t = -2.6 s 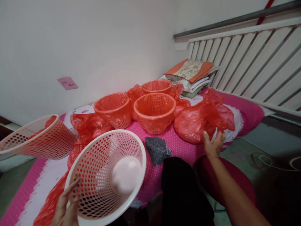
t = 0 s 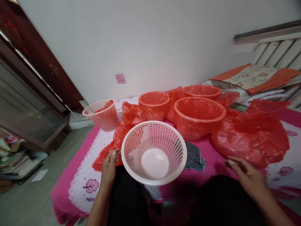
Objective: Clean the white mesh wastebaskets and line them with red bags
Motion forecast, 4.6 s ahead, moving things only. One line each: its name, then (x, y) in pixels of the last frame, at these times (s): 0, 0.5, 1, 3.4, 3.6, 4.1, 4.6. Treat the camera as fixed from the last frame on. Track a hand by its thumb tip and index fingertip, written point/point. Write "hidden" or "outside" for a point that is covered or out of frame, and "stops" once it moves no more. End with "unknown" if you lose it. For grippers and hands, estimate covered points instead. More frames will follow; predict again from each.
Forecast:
white mesh wastebasket: (154, 156) (153, 157) (153, 160) (159, 170) (158, 171) (157, 169) (157, 162)
left hand: (114, 150)/(120, 150) (137, 130)/(134, 133) (136, 135)/(138, 135) unknown
right hand: (227, 161)/(227, 159) (168, 142)/(168, 133) (169, 148)/(167, 139) (182, 165)/(179, 152) (180, 164)/(179, 153) (185, 162)/(180, 146) (183, 147)/(184, 133)

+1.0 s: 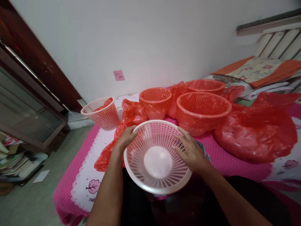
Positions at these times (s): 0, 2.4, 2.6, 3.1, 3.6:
white mesh wastebasket: (158, 158) (165, 169) (164, 170) (163, 168) (163, 161)
right hand: (174, 145)/(172, 136) (189, 163)/(186, 150) (187, 162)/(185, 151) (191, 160)/(186, 143) (190, 144)/(190, 129)

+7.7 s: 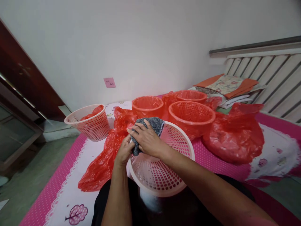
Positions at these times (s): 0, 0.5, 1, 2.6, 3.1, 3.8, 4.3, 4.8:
white mesh wastebasket: (160, 162) (159, 161) (158, 159) (160, 163) (157, 165) (155, 160) (154, 160) (158, 158)
gray cleaning cloth: (150, 129) (153, 128) (159, 130) (171, 136) (166, 134) (170, 140) (180, 160) (186, 158)
left hand: (140, 141)/(140, 131) (139, 142)/(141, 132) (138, 141)/(139, 132) (138, 144)/(138, 131) (143, 142)/(147, 132) (140, 141)/(142, 133) (140, 140)/(140, 130) (140, 139)/(138, 126)
right hand: (138, 139)/(129, 132) (147, 131)/(140, 126) (163, 128)/(155, 121) (170, 134)/(170, 133) (146, 138)/(147, 128) (166, 133)/(168, 130) (178, 148)/(181, 145) (183, 143)/(186, 142)

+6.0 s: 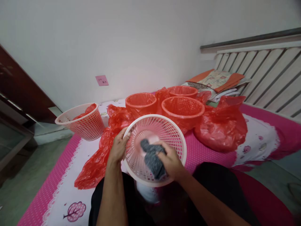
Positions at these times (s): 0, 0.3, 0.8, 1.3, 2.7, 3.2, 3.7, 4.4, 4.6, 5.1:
white mesh wastebasket: (153, 146) (155, 147) (154, 151) (156, 151) (154, 147) (153, 146) (156, 150) (156, 155) (156, 155) (153, 151)
gray cleaning cloth: (154, 158) (144, 171) (152, 148) (140, 138) (159, 168) (193, 158) (186, 122) (149, 128) (149, 129) (159, 128)
left hand: (133, 132)/(134, 127) (134, 134)/(136, 128) (133, 134)/(134, 128) (133, 132)/(136, 127) (132, 138)/(133, 128) (132, 138)/(134, 128) (137, 139)/(139, 127) (139, 140)/(141, 128) (139, 140)/(140, 128) (134, 138)/(134, 129)
right hand: (159, 153)/(155, 149) (146, 170)/(147, 166) (158, 140)/(158, 137) (142, 132)/(143, 126) (149, 182)/(140, 180) (193, 153)/(188, 147) (187, 117)/(186, 110) (145, 126)/(144, 125) (150, 126)/(149, 124) (163, 128)/(164, 124)

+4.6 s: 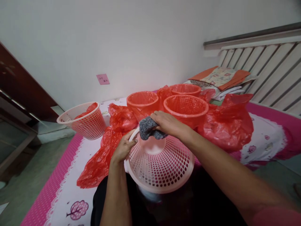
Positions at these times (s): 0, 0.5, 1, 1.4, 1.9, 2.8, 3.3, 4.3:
white mesh wastebasket: (158, 155) (155, 151) (153, 147) (149, 143) (147, 140) (150, 142) (152, 148) (151, 150)
gray cleaning cloth: (150, 128) (161, 127) (169, 132) (170, 141) (170, 143) (173, 141) (178, 144) (186, 155)
left hand: (140, 139)/(142, 128) (135, 138)/(135, 128) (132, 138)/(131, 128) (130, 137)/(127, 127) (128, 135)/(126, 126) (128, 131)/(129, 127) (132, 137)/(131, 128) (132, 136)/(133, 127)
right hand: (152, 126)/(151, 124) (165, 127)/(167, 123) (172, 133)/(175, 131) (172, 140)/(174, 137) (172, 142)/(173, 140) (176, 140)/(176, 137) (179, 143)/(178, 140) (194, 147)/(192, 145)

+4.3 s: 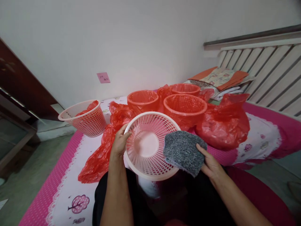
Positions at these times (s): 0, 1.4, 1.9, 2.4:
white mesh wastebasket: (151, 146) (157, 149) (157, 151) (157, 148)
gray cleaning cloth: (184, 151) (146, 146) (146, 148) hidden
left hand: (132, 132)/(134, 124) (140, 134)/(142, 124) stops
right hand: (192, 144)/(191, 143) (157, 163)/(153, 163) (141, 148)/(145, 149) unknown

